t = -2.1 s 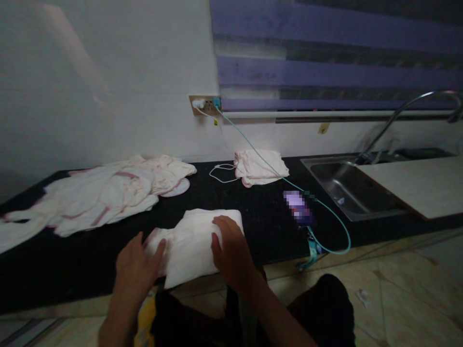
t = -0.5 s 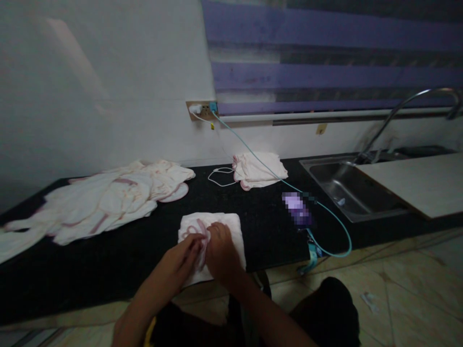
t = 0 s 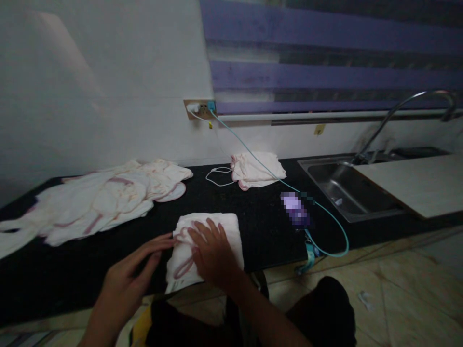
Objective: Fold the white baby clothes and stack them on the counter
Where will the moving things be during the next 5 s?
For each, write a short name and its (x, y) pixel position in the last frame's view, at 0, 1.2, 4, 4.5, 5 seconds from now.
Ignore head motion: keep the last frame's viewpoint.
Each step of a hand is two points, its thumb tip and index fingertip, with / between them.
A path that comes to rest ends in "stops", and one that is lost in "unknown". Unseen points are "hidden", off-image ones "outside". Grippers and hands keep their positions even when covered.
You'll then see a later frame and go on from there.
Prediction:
white baby garment with pink trim: (206, 249) (222, 258) (246, 186) (256, 163) (258, 163)
left hand: (170, 252)/(179, 243) (200, 290)/(211, 254) (244, 176)/(248, 176) (254, 149)/(256, 154) unknown
right hand: (194, 250)/(189, 231) (239, 300)/(226, 256) (257, 177)/(255, 176) (266, 156)/(267, 146) (271, 150)/(271, 140)

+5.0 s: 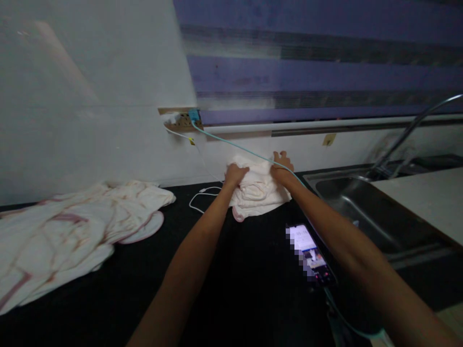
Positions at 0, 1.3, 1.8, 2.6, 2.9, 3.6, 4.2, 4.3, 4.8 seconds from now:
right hand: (271, 166)/(272, 153) (253, 178)/(256, 169) (255, 181)/(255, 169) (246, 190)/(248, 178) (239, 219)/(233, 218) (237, 261)/(230, 263) (238, 260)/(232, 264) stops

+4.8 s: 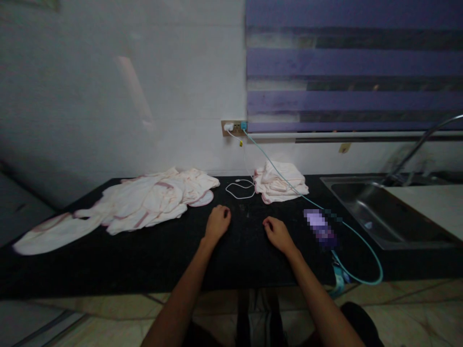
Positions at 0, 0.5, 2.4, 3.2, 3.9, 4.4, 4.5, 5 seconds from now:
white baby romper with pink trim: (170, 194) (174, 194) (209, 221) (218, 230) (234, 242) (234, 241) (235, 238) (239, 250)
left hand: (230, 213)/(232, 214) (210, 208)/(208, 209) (184, 226)/(179, 213) (186, 206)/(181, 201) (234, 236)/(232, 239) (229, 234)/(225, 235) (227, 234)/(224, 233) (232, 242)/(226, 260)
right hand: (268, 226)/(263, 227) (267, 225)/(263, 226) (257, 231)/(255, 209) (253, 241)/(254, 246) (254, 235)/(254, 238) (261, 231)/(259, 232) (265, 227)/(262, 226) (265, 230)/(259, 233)

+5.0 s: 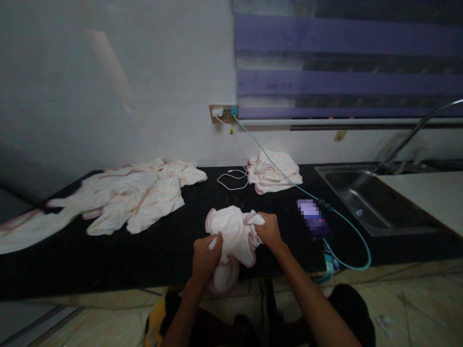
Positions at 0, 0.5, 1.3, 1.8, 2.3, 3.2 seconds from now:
white baby romper with pink trim: (231, 241) (231, 239) (231, 242) (231, 267) (230, 253) (231, 220)
left hand: (221, 235)/(216, 253) (221, 234)/(215, 248) (221, 233)/(215, 248) (228, 255)/(223, 263) (200, 218)/(211, 215) (216, 224)/(211, 212)
right hand: (256, 222)/(250, 224) (255, 219)/(257, 215) (252, 227)/(249, 225) (255, 227)/(248, 220) (259, 221)/(256, 212) (258, 246)/(248, 232)

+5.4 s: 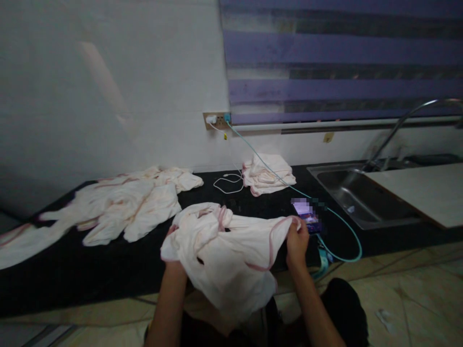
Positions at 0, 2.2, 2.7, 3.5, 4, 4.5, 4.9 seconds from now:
white baby romper with pink trim: (226, 253) (232, 245) (220, 251) (230, 251) (229, 261) (225, 255) (223, 251)
left hand: (178, 223)/(185, 224) (180, 176)/(179, 170) unknown
right hand: (293, 221)/(292, 217) (258, 241)/(272, 223) (266, 233)/(271, 237) (298, 237)/(303, 239) (266, 255)/(267, 245) (252, 248)/(254, 231) (244, 238)/(240, 224)

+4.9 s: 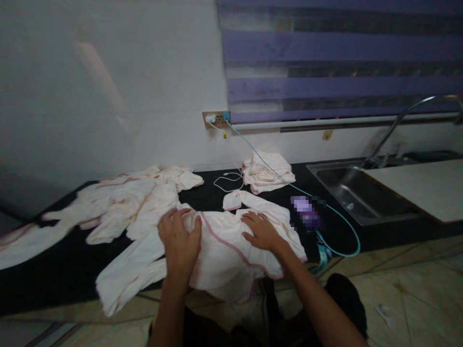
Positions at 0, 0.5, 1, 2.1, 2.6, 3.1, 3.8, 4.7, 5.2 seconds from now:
white baby romper with pink trim: (224, 249) (231, 248) hidden (223, 238) (228, 245) (239, 248) (234, 245) stops
left hand: (197, 218)/(189, 213) (209, 217)/(200, 212) unknown
right hand: (245, 235)/(241, 222) (251, 222)/(248, 224) unknown

